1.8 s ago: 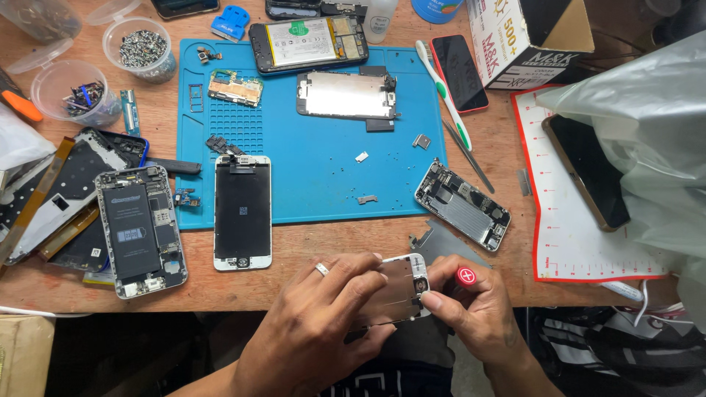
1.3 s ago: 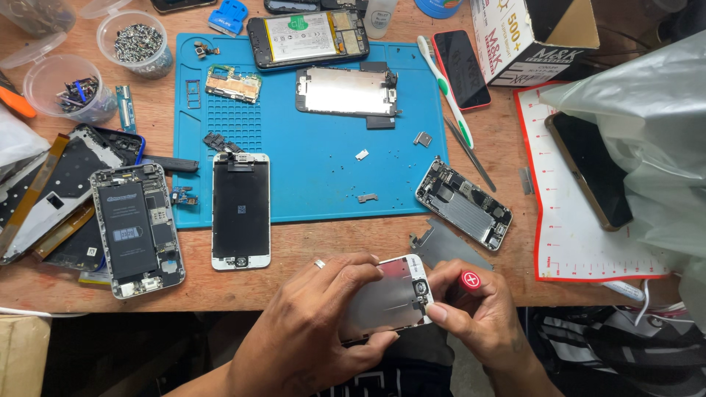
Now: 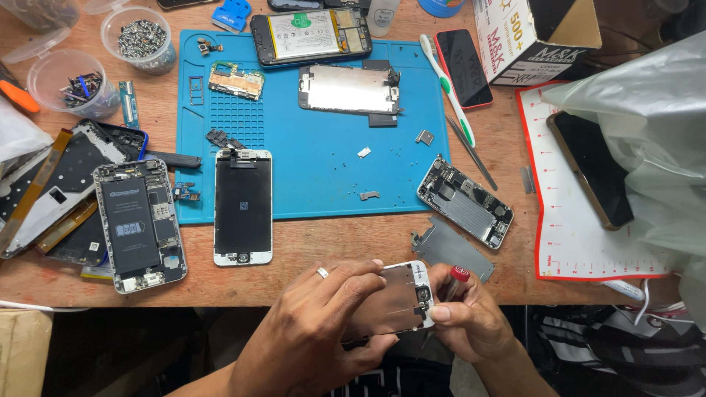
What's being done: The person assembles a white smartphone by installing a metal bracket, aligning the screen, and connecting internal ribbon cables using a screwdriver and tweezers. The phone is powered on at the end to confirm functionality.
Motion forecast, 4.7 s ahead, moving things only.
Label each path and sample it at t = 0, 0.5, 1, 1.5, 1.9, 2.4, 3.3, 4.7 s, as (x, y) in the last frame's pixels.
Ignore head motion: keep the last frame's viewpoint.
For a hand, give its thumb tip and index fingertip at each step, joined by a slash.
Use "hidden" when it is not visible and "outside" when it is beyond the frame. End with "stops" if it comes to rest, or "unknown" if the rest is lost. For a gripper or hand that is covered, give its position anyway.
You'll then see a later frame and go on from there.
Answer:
white screen assembly with silver back: (375, 303) (374, 302) (369, 297) (361, 285) (361, 283) (364, 278) stops
home button with flex cable: (424, 294) (423, 294) (420, 292) (419, 286) (418, 282) (417, 277) hidden hidden
left hand: (388, 341)/(378, 283) (386, 340)/(379, 283) (384, 338)/(391, 275) (388, 322)/(426, 262) (383, 312)/(420, 260) (397, 291)/(408, 257) (404, 290)/(422, 275) (406, 316)/(428, 273)
right hand: (439, 309)/(430, 296) (437, 309)/(431, 297) (434, 305)/(429, 292) (429, 295)/(419, 281) stops

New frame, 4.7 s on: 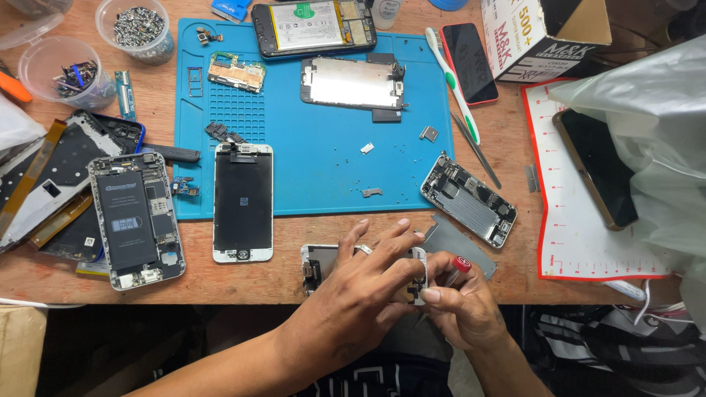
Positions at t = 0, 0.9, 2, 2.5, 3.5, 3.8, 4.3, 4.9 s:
white screen assembly with silver back: (364, 275) (360, 272) (350, 273) (350, 272) (350, 277) (347, 280) (345, 284) (344, 285)
red-capped precision screwdriver: (449, 285) (530, 291) (491, 287) (473, 258) (506, 307) (448, 317) (432, 303) (449, 297)
left hand: (407, 314)/(430, 271) (408, 306)/(414, 242) (393, 304)/(411, 247) (385, 299)/(411, 250) (403, 315)/(396, 229) (402, 316)/(398, 231) (394, 321)/(398, 235) (391, 321)/(397, 235)
right hand: (431, 291)/(424, 279) (593, 290)/(512, 268) (460, 286)/(475, 273) (452, 266)/(455, 251) (475, 305)/(484, 287) (432, 313)/(421, 284) (418, 300)/(414, 288) (416, 295)/(416, 296)

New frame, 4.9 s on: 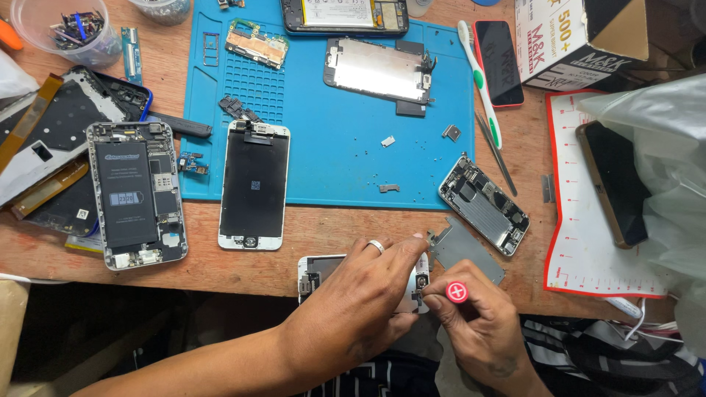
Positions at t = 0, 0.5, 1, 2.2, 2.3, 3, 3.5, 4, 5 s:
white screen assembly with silver back: (363, 285) (358, 281) (347, 277) (343, 268) stops
red-capped precision screwdriver: (462, 303) (472, 275) (457, 274) (482, 331) (483, 335) (481, 339) (476, 323) (475, 318) (512, 284)
home button with flex cable: (422, 282) (439, 284) (441, 297) (435, 319) (436, 320) (429, 328) (428, 329) (426, 326) (477, 270)
left hand: (408, 325)/(421, 237) (404, 320)/(415, 245) (395, 310)/(402, 246) (430, 332)/(435, 309) (423, 330)/(434, 309) (421, 341)/(428, 318) (424, 343)/(427, 317) (422, 339)/(423, 310) (366, 305)/(364, 248)
right hand: (428, 298)/(427, 299) (466, 284)/(454, 285) (471, 294)/(455, 295) (437, 333)/(444, 332) (435, 333)/(443, 331) (438, 340)/(442, 337) (442, 337)/(445, 328) (445, 338)/(443, 325) (490, 280)/(491, 272)

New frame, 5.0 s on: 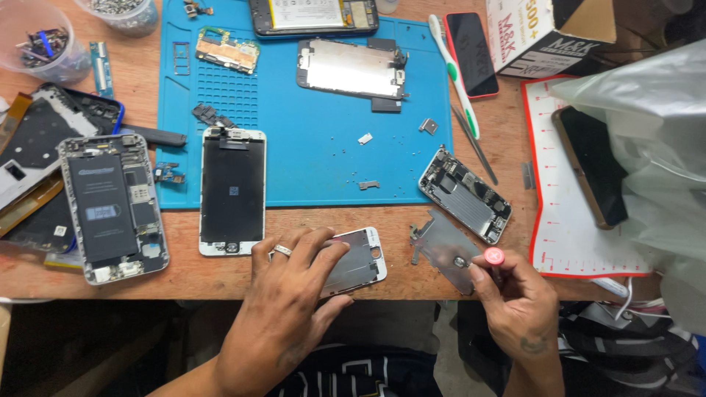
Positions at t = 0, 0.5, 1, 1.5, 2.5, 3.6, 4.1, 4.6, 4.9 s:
white screen assembly with silver back: (328, 266) (330, 266) (328, 264) (328, 263) (331, 258) (334, 252) stops
red-capped precision screwdriver: (495, 272) (492, 259) (481, 265) (505, 266) (455, 292) (442, 284) stops
left hand: (348, 304)/(343, 247) (348, 296)/(347, 243) (348, 294)/(346, 241) (343, 300)/(344, 241) (343, 296)/(342, 239) (352, 286)/(320, 204) stops
right hand: (474, 270)/(475, 262) (473, 257)/(479, 249) (462, 259)/(468, 251) (488, 258)/(489, 250) (441, 296)/(489, 269) (438, 286)/(448, 272) stops

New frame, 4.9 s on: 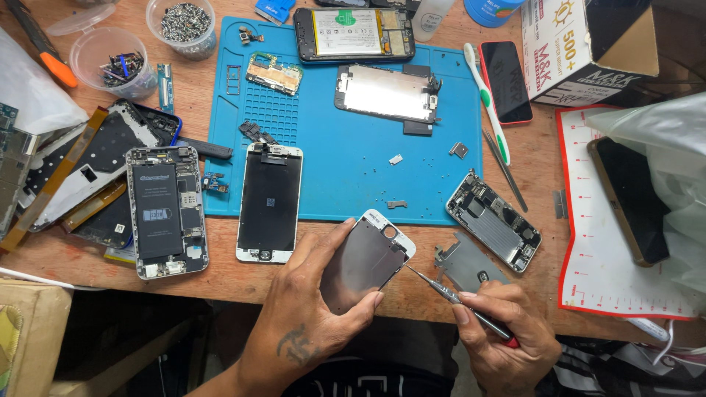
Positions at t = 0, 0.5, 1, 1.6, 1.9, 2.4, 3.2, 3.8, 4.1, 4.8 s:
white screen assembly with silver back: (362, 265) (364, 263) (364, 264) (363, 264) (367, 268) (353, 282) (342, 289) stops
red-capped precision screwdriver: (462, 304) (463, 305) (462, 305) (460, 304) (475, 308) (492, 304) (355, 211) (319, 203) (312, 197) hidden
white screen assembly with black back: (270, 203) (270, 203) (270, 203) (270, 203) (270, 203) (270, 203) (266, 201) (273, 197) (262, 197) (319, 185)
left hand: (377, 299)/(351, 222) (380, 299)/(353, 219) (379, 300)/(351, 220) (378, 300)/(352, 219) (376, 303)/(353, 230) (362, 312)/(367, 247) (287, 237)/(235, 187) (287, 233)/(226, 179) (277, 230)/(217, 184) (282, 228)/(288, 194)
right hand: (459, 305)/(470, 294) (460, 306)/(470, 295) (461, 305)/(470, 296) (461, 302)/(471, 294) (473, 304)/(480, 296) (492, 307)/(498, 302) (358, 222)/(359, 212) (318, 224)/(311, 201) (304, 223)/(305, 200) (329, 197)/(319, 201)

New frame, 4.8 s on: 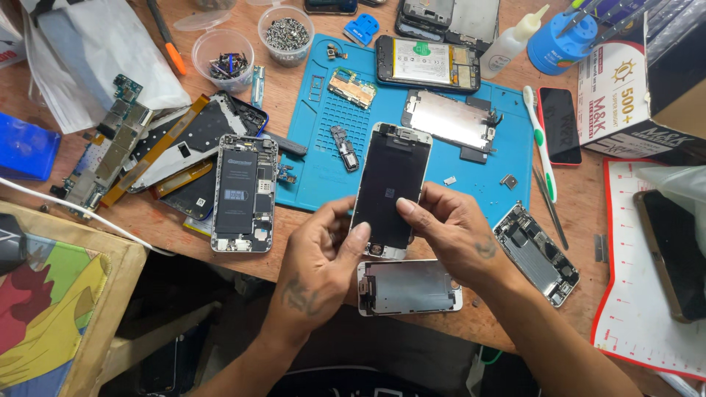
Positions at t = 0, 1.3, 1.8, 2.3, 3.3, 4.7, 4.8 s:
white screen assembly with black back: (389, 193) (370, 193) stops
left hand: (369, 225)/(371, 196) (360, 250)/(378, 248) (361, 253)/(379, 243) (362, 253)/(376, 235) (360, 255)/(371, 229) stops
right hand: (406, 205)/(392, 207) (381, 261)/(383, 246) (383, 258)/(387, 246) (377, 266)/(380, 240) (380, 261)/(379, 240) stops

